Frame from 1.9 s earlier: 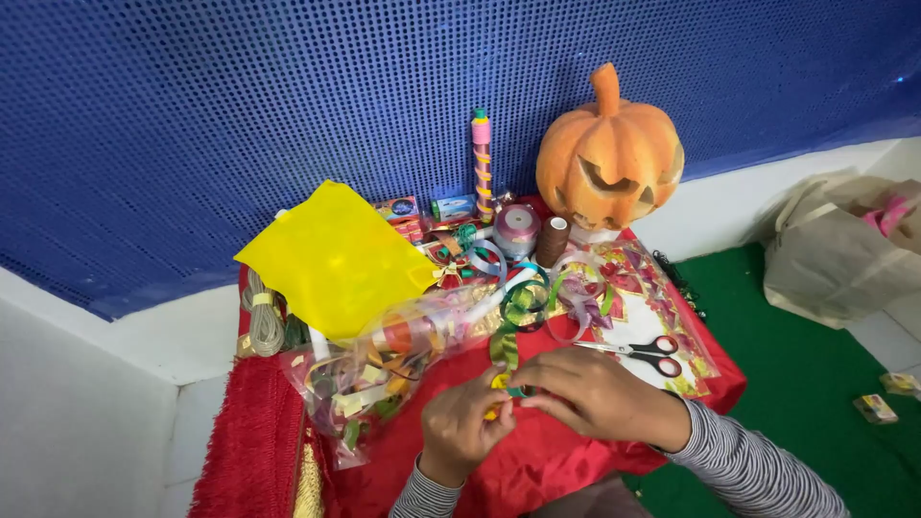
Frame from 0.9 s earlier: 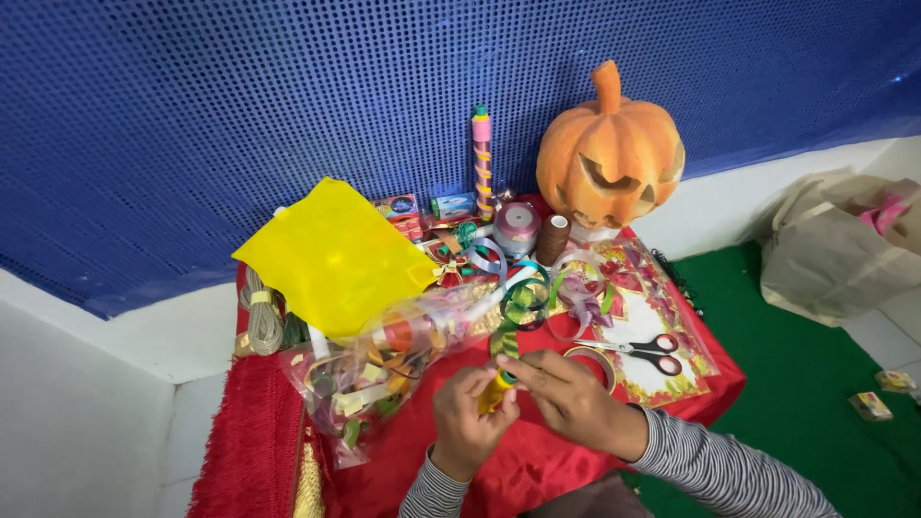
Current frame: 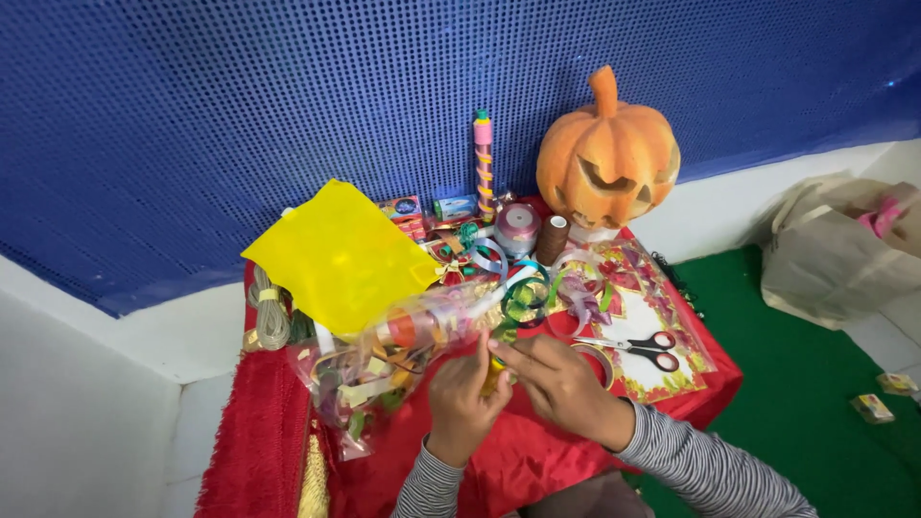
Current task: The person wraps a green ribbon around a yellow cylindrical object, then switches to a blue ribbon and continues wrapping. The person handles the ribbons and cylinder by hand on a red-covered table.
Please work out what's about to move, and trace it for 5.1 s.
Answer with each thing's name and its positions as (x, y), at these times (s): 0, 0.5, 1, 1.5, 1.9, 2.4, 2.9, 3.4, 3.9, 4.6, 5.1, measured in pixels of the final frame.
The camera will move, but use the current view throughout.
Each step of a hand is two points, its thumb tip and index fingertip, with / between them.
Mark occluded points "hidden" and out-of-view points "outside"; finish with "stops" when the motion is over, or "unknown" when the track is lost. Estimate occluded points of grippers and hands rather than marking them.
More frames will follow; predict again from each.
yellow cylindrical tube: (494, 374) (497, 385) (498, 384) (474, 378) (477, 383) (481, 387) (471, 389) (426, 370) (457, 364) (515, 365) (534, 371)
small green rolled end cap: (499, 361) (497, 362) (497, 366) (461, 355) (465, 363) (425, 373) (381, 385) (332, 397) (362, 370) hidden hidden
small green rolled end cap: (468, 270) (468, 270) (468, 270) (468, 270) (468, 270) (475, 250) (471, 255) (517, 233) (541, 279) (589, 371) (583, 364)
left hand: (505, 370)/(485, 331) (502, 381)/(478, 331) (521, 373)/(507, 353) (479, 352)/(473, 343) (479, 356)/(475, 346) (486, 367)/(483, 357) (469, 366)/(465, 369) (352, 379)/(327, 387) (369, 351)/(366, 353) (456, 407)/(416, 383) (489, 425)/(446, 389)
right hand: (512, 372)/(494, 344) (532, 377)/(515, 349) (546, 350)/(525, 324) (527, 280)/(513, 262) (503, 282)/(482, 270) (467, 275)/(478, 278) (464, 262)/(463, 254) (519, 229)/(521, 224) (515, 375)/(500, 315) (555, 348)/(544, 321) (533, 359)/(535, 337)

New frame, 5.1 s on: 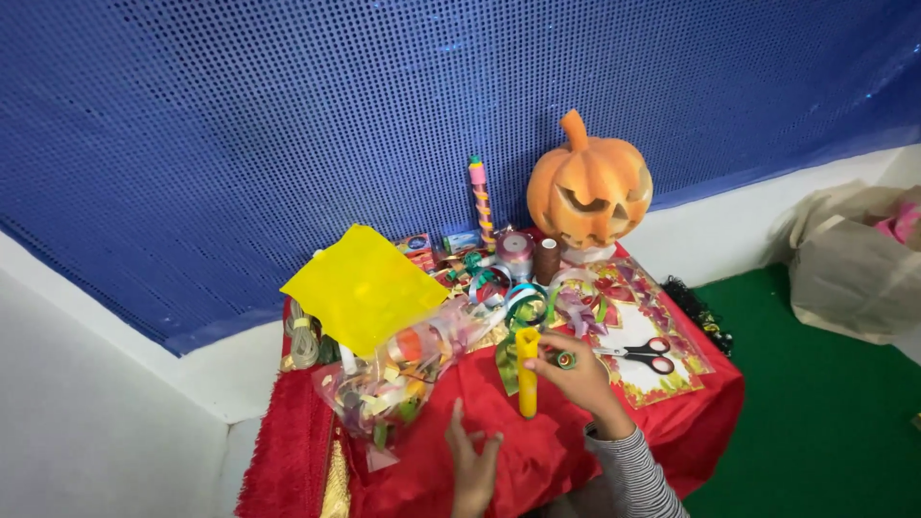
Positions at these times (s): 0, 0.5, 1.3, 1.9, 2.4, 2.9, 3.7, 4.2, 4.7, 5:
yellow cylindrical tube: (528, 374) (527, 378) (501, 388) (488, 387) (478, 392) (490, 395) (498, 403) (498, 402) (508, 412) (509, 405)
small green rolled end cap: hidden hidden hidden hidden (410, 371) (432, 373) hidden hidden hidden hidden
small green rolled end cap: (566, 360) (572, 378) (565, 439) (556, 437) (569, 440) (569, 439) (566, 445) (561, 448) (563, 446) (557, 426)
left hand: (497, 434)/(457, 402) (531, 388)/(517, 346) (512, 401)/(518, 384) (503, 398)/(515, 383) (492, 407)/(508, 388) (500, 407)/(514, 389) (498, 414)/(506, 391) (505, 414)/(515, 395) (513, 424)/(519, 398) (515, 418)/(509, 391)
right hand: (525, 362)/(529, 344) (535, 382)/(530, 351) (549, 424)/(547, 408) (542, 425)/(550, 416) (543, 430)/(540, 408) (547, 426)/(542, 406) (531, 432)/(524, 401) (528, 438)/(534, 415) (531, 435)/(534, 417) (524, 414)/(520, 407)

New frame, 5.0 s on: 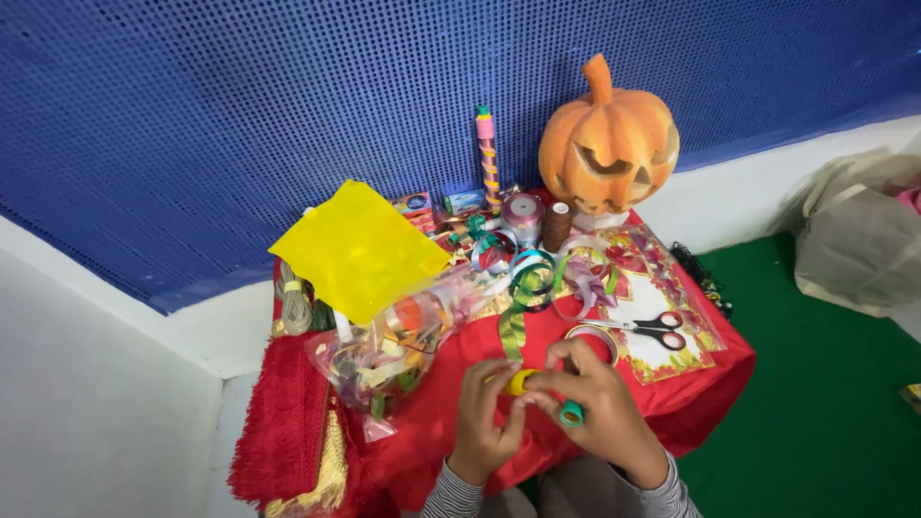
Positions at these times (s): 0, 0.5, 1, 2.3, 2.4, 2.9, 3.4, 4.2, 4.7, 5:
yellow cylindrical tube: (515, 383) (501, 370) (498, 356) (496, 368) (495, 367) (492, 372) (495, 366) (499, 360) stops
small green rolled end cap: (571, 413) (564, 380) (566, 414) (537, 416) (534, 410) (535, 395) (542, 372) (551, 357) (571, 353) (574, 363)
left hand: (520, 396)/(515, 367) (515, 381)/(496, 368) (507, 363)/(499, 352) (507, 378)/(491, 364) (505, 378)/(491, 362) (503, 382)/(489, 363) (506, 373)/(499, 345) (509, 362)/(506, 347) (507, 362)/(512, 348) (518, 360)/(511, 349)
right hand: (532, 394)/(527, 387) (515, 384)/(511, 364) (537, 383)/(527, 379) (523, 376)/(507, 360) (522, 373)/(507, 361) (530, 382)/(506, 372) (534, 362)/(515, 363) (549, 359)/(524, 353) (526, 358)/(537, 347) (528, 359)/(529, 348)

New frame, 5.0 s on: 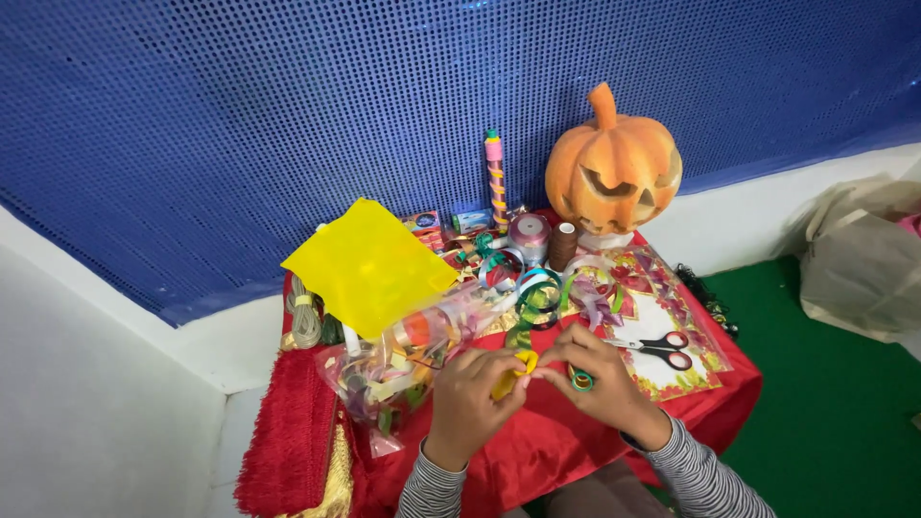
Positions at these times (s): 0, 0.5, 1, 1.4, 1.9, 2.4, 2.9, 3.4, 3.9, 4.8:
small green rolled end cap: (581, 378) (587, 394) (580, 409) (574, 402) (575, 390) (576, 388) (563, 404) (563, 397) (593, 364) (588, 329)
left hand: (526, 375)/(519, 363) (531, 380)/(526, 368) (527, 375)/(522, 368) (528, 382)/(519, 368) (526, 378)/(521, 365) (519, 364)/(526, 368) (508, 366)/(513, 362) (528, 388)/(516, 370) (534, 388)/(519, 367) (541, 374)/(529, 360)
right hand: (536, 374)/(537, 363) (543, 381)/(541, 374) (553, 371)/(539, 369) (562, 364)/(535, 364) (535, 380)/(531, 370) (529, 388)/(550, 363) (545, 367)/(527, 362) (566, 377)/(534, 378) (549, 370)/(534, 353) (565, 342)/(555, 319)

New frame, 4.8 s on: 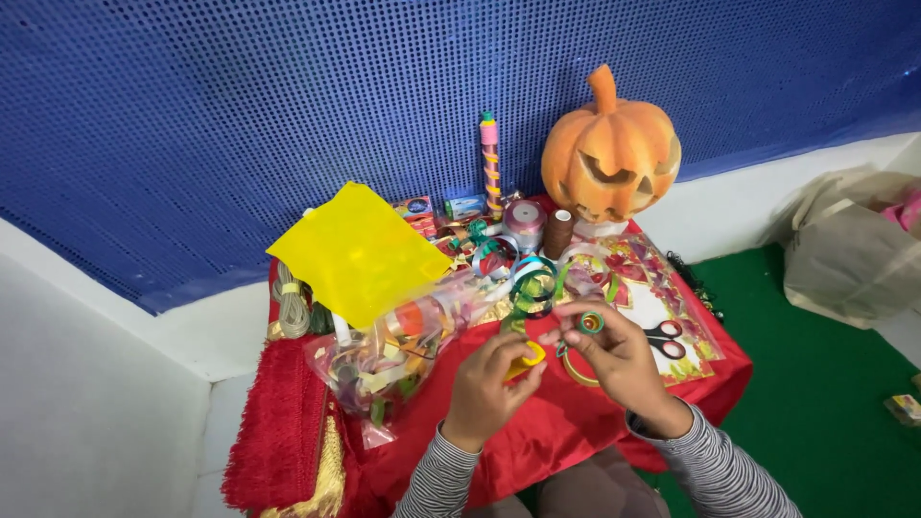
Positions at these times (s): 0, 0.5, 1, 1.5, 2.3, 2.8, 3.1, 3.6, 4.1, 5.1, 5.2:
small green rolled end cap: (590, 322) (586, 325) (571, 341) (555, 343) (553, 321) (553, 327) (544, 326) (530, 323) (542, 329) (546, 352) (545, 351)
right hand: (566, 335)/(556, 312) (564, 336)/(556, 338) (566, 338)/(557, 329) (553, 343)/(559, 346) (549, 342)/(552, 344) (554, 338)/(548, 331) (552, 334)/(547, 332) (544, 336)/(538, 337) (550, 341)/(542, 337) (553, 345)/(545, 350) (555, 346)/(543, 345)

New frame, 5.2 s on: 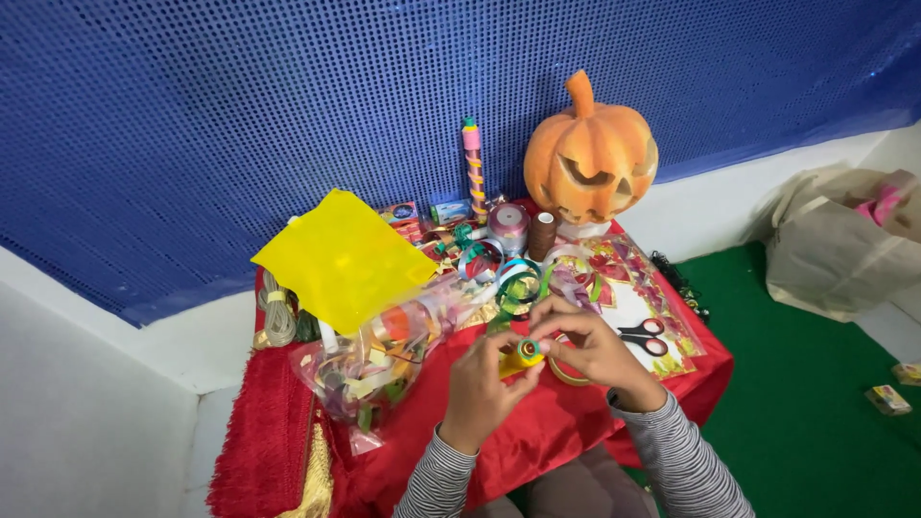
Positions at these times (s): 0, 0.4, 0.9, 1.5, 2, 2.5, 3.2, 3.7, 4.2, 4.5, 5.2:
yellow cylindrical tube: (514, 361) (521, 362) (524, 358) (527, 364) (523, 359) (518, 357) (506, 342) (498, 337) (489, 330) (453, 343) (475, 365)
small green rolled end cap: hidden hidden hidden hidden hidden hidden hidden hidden hidden (541, 365) (565, 371)
small green rolled end cap: (528, 350) (535, 355) (547, 354) (533, 359) hidden hidden hidden hidden (489, 319) (367, 323) (387, 360)
left hand: (537, 366)/(514, 338) (542, 366)/(523, 353) (539, 365)/(525, 340) (539, 367)/(534, 343) (528, 368)/(523, 336) (525, 360)/(524, 337) (514, 346)/(516, 328) (506, 341)/(509, 322) (491, 334)/(496, 319) (361, 328)/(391, 321) (380, 357)/(401, 341)
right hand: (538, 344)/(527, 343) (536, 366)/(527, 345) (551, 362)/(539, 337) (547, 361)/(534, 342) (535, 356)/(523, 337) (538, 353)/(518, 333) (535, 338)/(505, 320) (522, 334)/(496, 314) (526, 331)/(492, 306) (546, 357)/(543, 314) (575, 355)/(526, 344)

